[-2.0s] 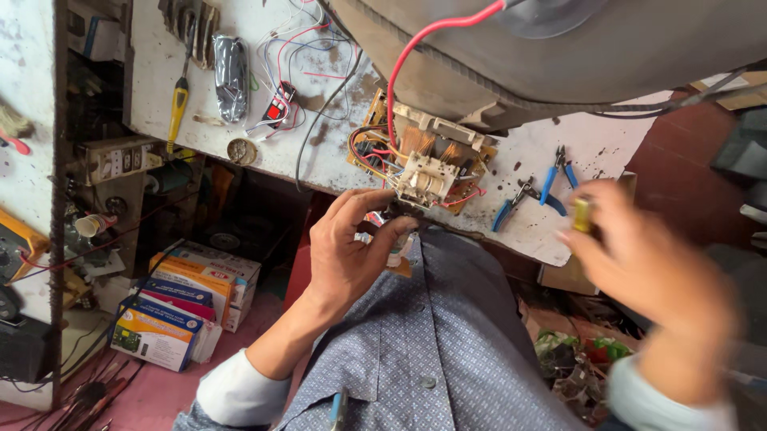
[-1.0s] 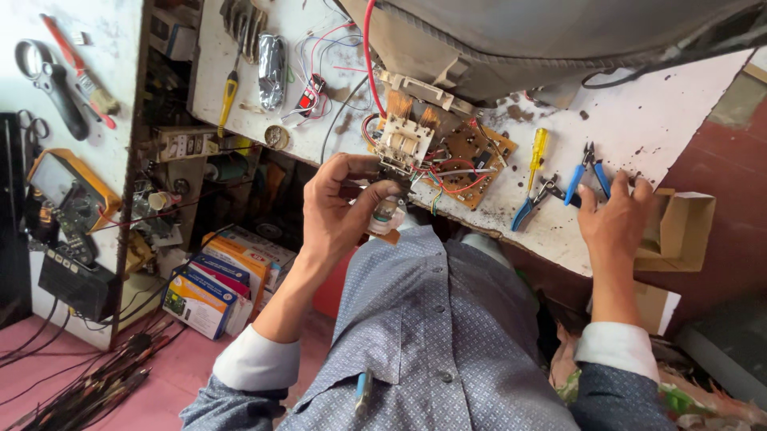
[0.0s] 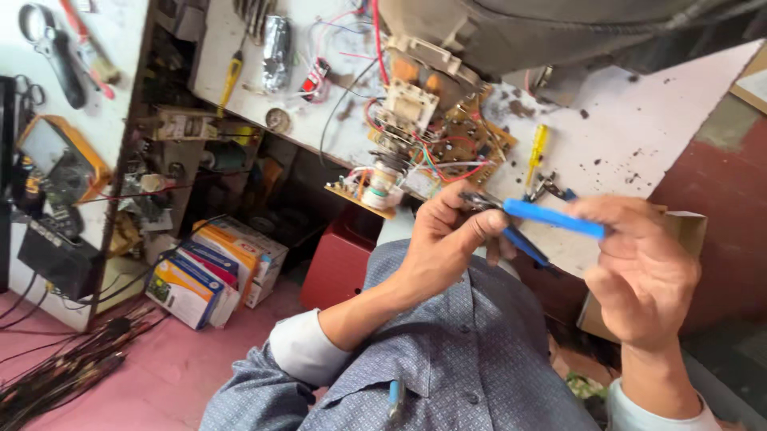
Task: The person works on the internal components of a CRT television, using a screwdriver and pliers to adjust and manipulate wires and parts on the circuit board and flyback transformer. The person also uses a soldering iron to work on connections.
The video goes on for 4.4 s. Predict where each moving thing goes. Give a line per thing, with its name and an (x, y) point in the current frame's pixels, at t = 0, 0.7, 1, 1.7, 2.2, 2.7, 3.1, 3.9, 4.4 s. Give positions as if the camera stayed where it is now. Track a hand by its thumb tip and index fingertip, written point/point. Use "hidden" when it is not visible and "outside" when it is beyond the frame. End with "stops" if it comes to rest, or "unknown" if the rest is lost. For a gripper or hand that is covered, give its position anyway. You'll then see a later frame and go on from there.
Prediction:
bright blue-handled cutting pliers: (518, 220) (468, 175) (438, 117) (413, 123) (410, 126) (408, 123) (410, 125) (442, 164) (660, 153)
thin dark yoke wires: (369, 110) (369, 110) (369, 110) (369, 110) hidden hidden hidden (380, 101) (400, 102)
left hand: (498, 215)/(496, 213) (436, 176)/(465, 178) (374, 203)/(375, 193) (368, 149)/(373, 123) (396, 108)/(396, 91) (397, 104)/(398, 88) (403, 104)/(403, 86) (362, 111)/(361, 91) (398, 115)/(403, 92)
right hand: (569, 265)/(584, 211) (492, 242)/(476, 113) (462, 168)/(416, 53) (452, 168)/(390, 73) (450, 166)/(393, 81) (442, 164)/(391, 89) (430, 170)/(377, 88) (459, 142)/(395, 111) (723, 205)/(750, 64)

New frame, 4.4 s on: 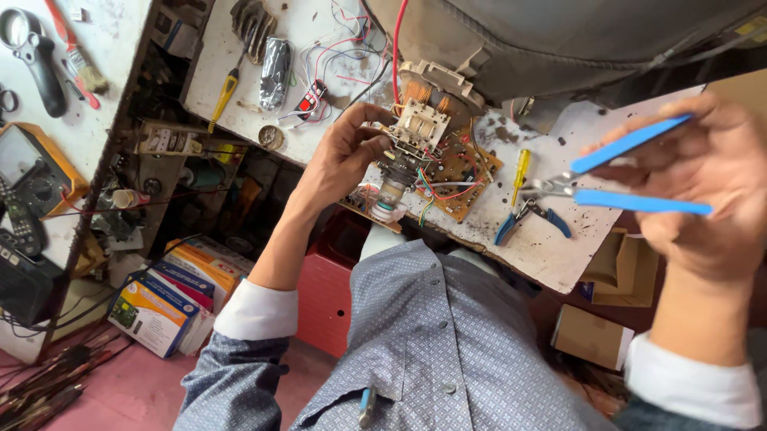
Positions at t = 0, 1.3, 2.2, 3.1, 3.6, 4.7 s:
bright blue-handled cutting pliers: (605, 180) (550, 224) (574, 231) (560, 231) (533, 239) (561, 242)
thin dark yoke wires: (386, 129) (383, 125) (370, 134) (355, 125) (359, 129) (372, 121)
left hand: (386, 141)/(391, 121) (382, 126)/(378, 130) (350, 105)/(347, 123) (340, 122)/(337, 134) (357, 143)/(345, 152) (385, 167)/(374, 167)
right hand: (654, 221)/(667, 114) (609, 254)/(588, 218) (618, 265)/(598, 231) (639, 258)/(615, 215) (615, 264)/(604, 210) (590, 267)/(590, 238)

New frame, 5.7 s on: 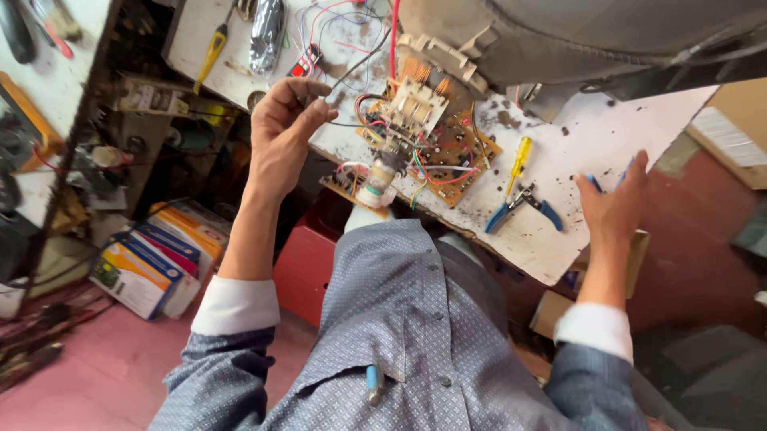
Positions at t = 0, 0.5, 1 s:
bright blue-handled cutting pliers: (609, 183) (578, 186) (578, 186)
left hand: (323, 104)/(323, 93) (329, 123)/(332, 113) (348, 121)/(350, 118)
right hand: (571, 171)/(647, 138) (557, 153)/(574, 143) (427, 145)/(442, 145)

